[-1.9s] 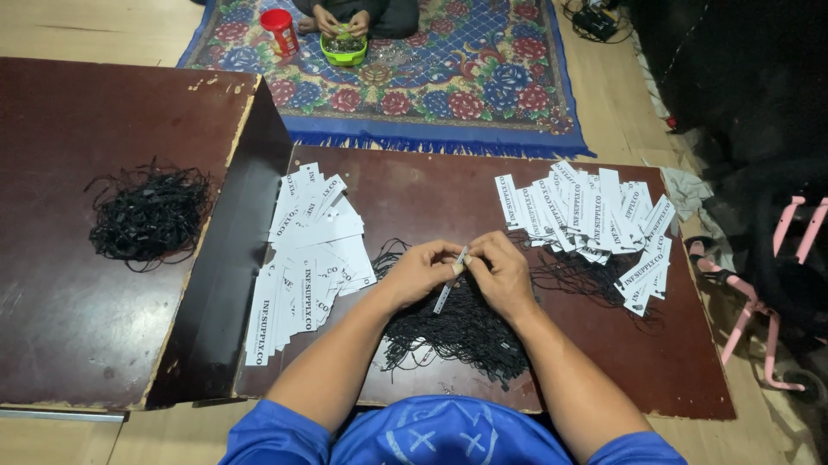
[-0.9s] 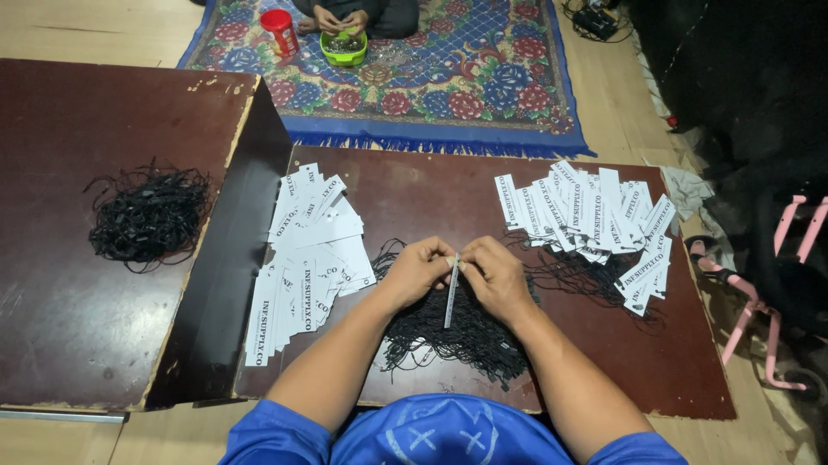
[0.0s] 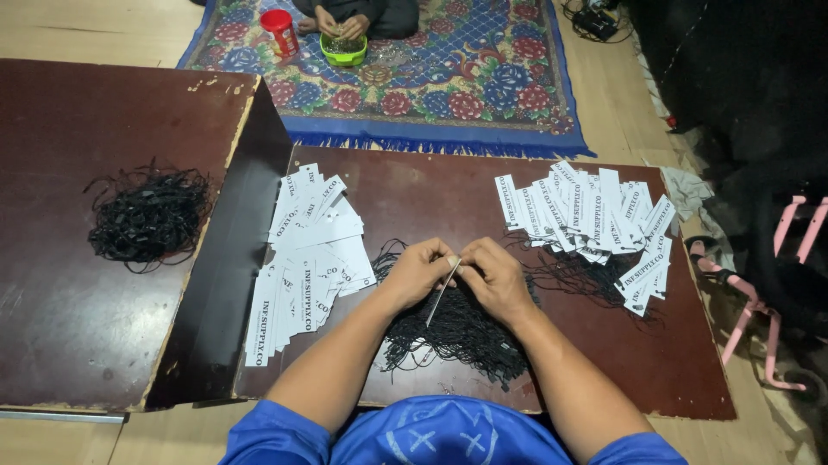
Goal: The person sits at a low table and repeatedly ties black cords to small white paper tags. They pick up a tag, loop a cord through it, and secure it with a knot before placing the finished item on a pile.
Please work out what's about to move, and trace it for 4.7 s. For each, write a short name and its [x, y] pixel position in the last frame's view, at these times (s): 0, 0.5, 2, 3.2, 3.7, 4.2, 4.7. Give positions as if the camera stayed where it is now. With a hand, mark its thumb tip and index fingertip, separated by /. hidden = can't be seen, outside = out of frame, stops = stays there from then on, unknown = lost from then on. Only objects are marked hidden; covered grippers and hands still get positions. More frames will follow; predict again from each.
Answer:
white paper tag: [442, 292] [439, 293] [434, 267] [476, 219] [480, 216] [481, 215] [487, 212]
black cord: [457, 265] [454, 266] [450, 249] [460, 243] [456, 239] [460, 255] [464, 254]
left hand: [457, 261]/[456, 264] [454, 258]/[454, 264] [421, 229]/[422, 234] [441, 244]/[438, 249] [420, 230]/[415, 238] [431, 238]/[427, 245] [440, 249]/[438, 256]
right hand: [458, 264]/[461, 266] [458, 267]/[460, 264] [466, 261]/[468, 265] [492, 241]/[491, 246] [493, 242]/[494, 244] [498, 238]/[493, 244] [504, 234]/[501, 235]

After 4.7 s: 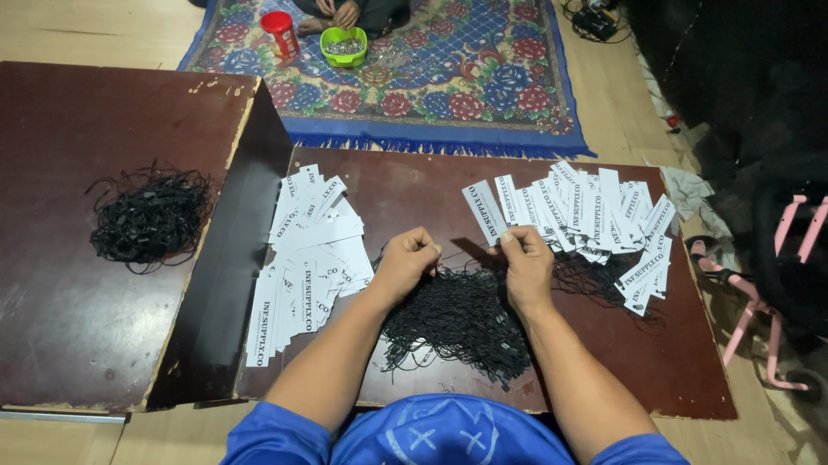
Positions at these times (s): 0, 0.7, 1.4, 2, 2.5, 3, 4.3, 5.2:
white paper tag: [486, 213] [505, 200] [580, 196] hidden hidden hidden hidden hidden
black cord: [463, 254] [479, 259] [565, 256] hidden hidden hidden hidden hidden
left hand: [440, 250]/[438, 257] [450, 263]/[448, 266] [459, 281]/[467, 273] [431, 242]/[438, 237] [434, 245]/[442, 241] [444, 254]/[451, 252] [452, 270]/[459, 261] [443, 260]/[445, 256]
right hand: [504, 235]/[500, 236] [511, 236]/[515, 227] [592, 231]/[596, 216] [626, 237]/[630, 226] [508, 245]/[507, 242] [495, 265]/[500, 262] [477, 255]/[472, 248] [489, 245]/[487, 255]

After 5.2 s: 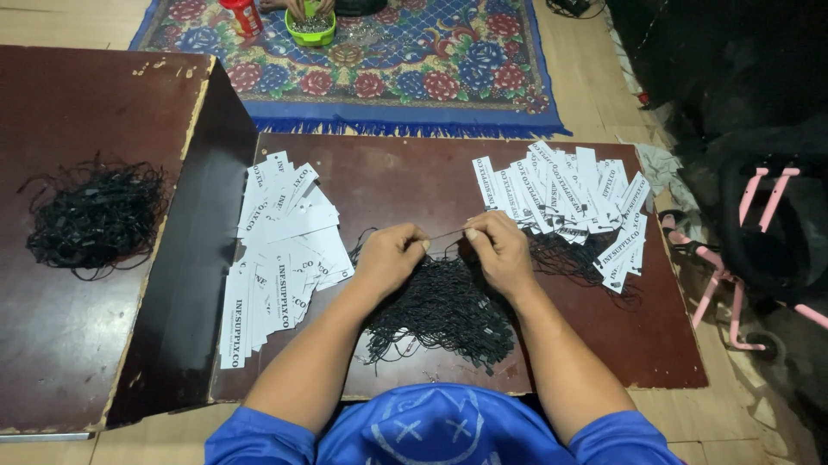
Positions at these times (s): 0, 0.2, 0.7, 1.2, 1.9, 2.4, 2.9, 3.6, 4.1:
white paper tag: hidden hidden hidden hidden hidden hidden [319, 210] [344, 214] [363, 212]
black cord: [445, 235] [440, 229] [434, 236] [437, 246] [442, 248] stops
left hand: [424, 246]/[426, 242] [410, 234]/[408, 231] [406, 225]/[410, 220] [434, 251]/[441, 234] [435, 250]/[444, 232] [328, 219]/[328, 210] [324, 224]/[311, 213] [339, 211]/[340, 204] [373, 212]/[377, 200]
right hand: [470, 229]/[469, 239] [473, 228]/[471, 238] [464, 235]/[462, 246] [437, 258]/[438, 251] [437, 256]/[441, 258] [443, 248]/[446, 251] stops

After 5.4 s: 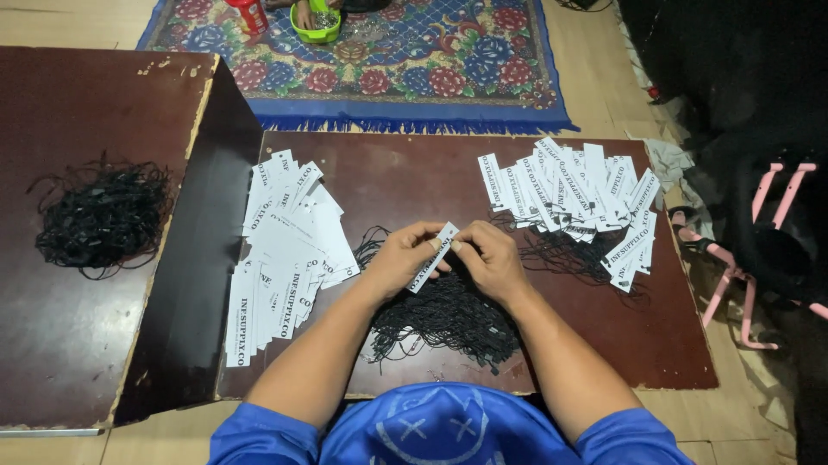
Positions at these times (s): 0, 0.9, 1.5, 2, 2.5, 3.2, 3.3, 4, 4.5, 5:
white paper tag: [433, 257] [437, 263] [435, 268] [435, 276] [429, 280] [435, 289] [434, 289] [442, 287] [434, 284] [423, 273]
black cord: [455, 242] [456, 242] [453, 244] [450, 245] [447, 248] [446, 251] [446, 251] [442, 246] [442, 249] [436, 244]
left hand: [440, 242]/[451, 227] [451, 255]/[456, 231] [447, 252]/[453, 236] [441, 248]/[448, 244] [440, 245]/[442, 248] [439, 247]/[440, 253] [439, 247]/[440, 253] [440, 242]/[441, 255] [432, 240]/[435, 246] [419, 224]/[418, 230]
right hand: [454, 241]/[454, 247] [456, 239]/[459, 245] [452, 242]/[456, 248] [451, 247]/[455, 254] [448, 251]/[451, 257] [447, 252]/[451, 257] [447, 253]/[451, 257] [446, 253]/[437, 243] [451, 258]/[450, 250] [452, 256]/[453, 253]

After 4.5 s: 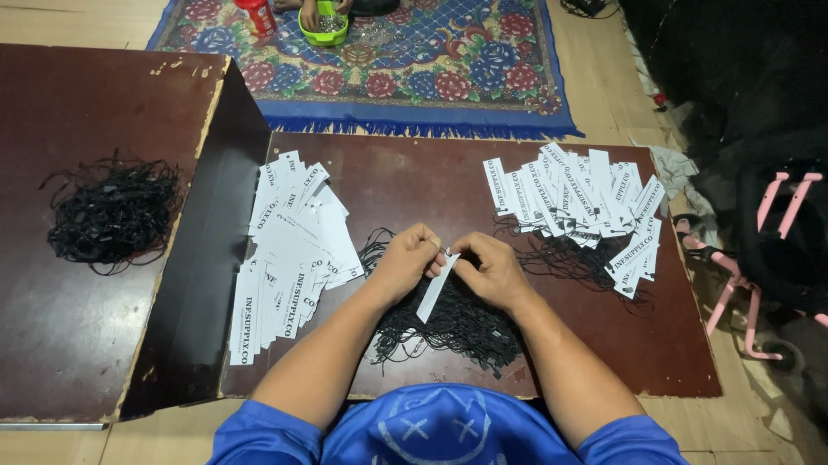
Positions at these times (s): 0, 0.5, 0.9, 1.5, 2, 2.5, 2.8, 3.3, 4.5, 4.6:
white paper tag: [437, 287] [427, 275] [427, 266] [439, 241] [447, 224] [458, 212] [476, 199] [471, 200] [494, 190] [504, 186]
black cord: [446, 252] [440, 247] [436, 249] [449, 253] [453, 252] [454, 240] [459, 242] [458, 243] [470, 238] [472, 244]
left hand: [437, 243]/[439, 249] [424, 227]/[423, 232] [414, 220]/[414, 223] [444, 251]/[446, 242] [445, 246]/[442, 246] [443, 249]/[442, 251] [439, 248]/[436, 253] [438, 243]/[432, 249] [446, 250]/[444, 252] [444, 253]/[442, 254]
right hand: [455, 261]/[455, 253] [456, 259]/[458, 256] [457, 259]/[458, 256] [460, 250]/[461, 250] [466, 241]/[467, 246] [478, 235]/[479, 239] [488, 227]/[487, 232] [486, 226]/[486, 231] [503, 221]/[501, 225] [506, 219]/[505, 220]

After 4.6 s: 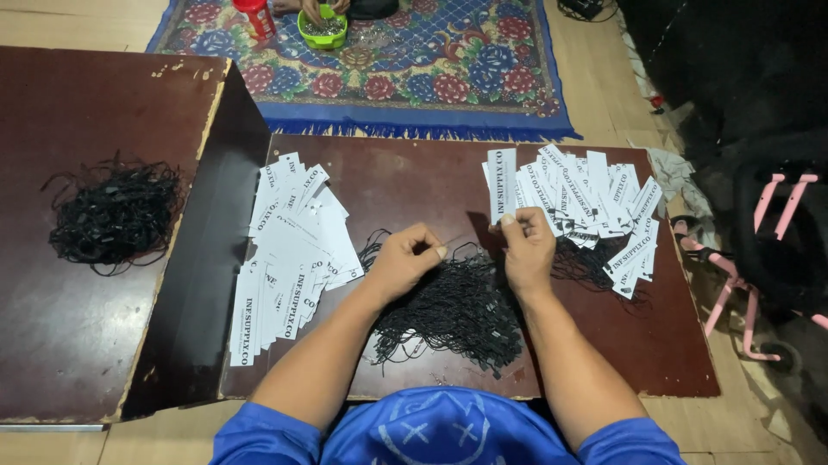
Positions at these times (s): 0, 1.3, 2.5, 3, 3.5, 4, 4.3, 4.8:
white paper tag: [502, 186] [615, 179] hidden hidden hidden hidden hidden hidden
black cord: hidden [467, 247] [460, 245] [463, 247] [451, 252] [456, 253] [450, 263] [464, 237]
left hand: [443, 253]/[441, 254] [447, 260]/[453, 258] [440, 248]/[440, 243] [440, 248]/[441, 243] [453, 268]/[457, 239] [449, 263]/[453, 227] [455, 275]/[465, 239] [439, 249]/[442, 249]
right hand: [504, 219]/[504, 220] [633, 213]/[638, 200] [481, 253]/[488, 249] [486, 247]/[492, 248] [460, 250]/[449, 247] [470, 253]/[461, 247] [456, 261]/[448, 255] [492, 235]/[483, 229]

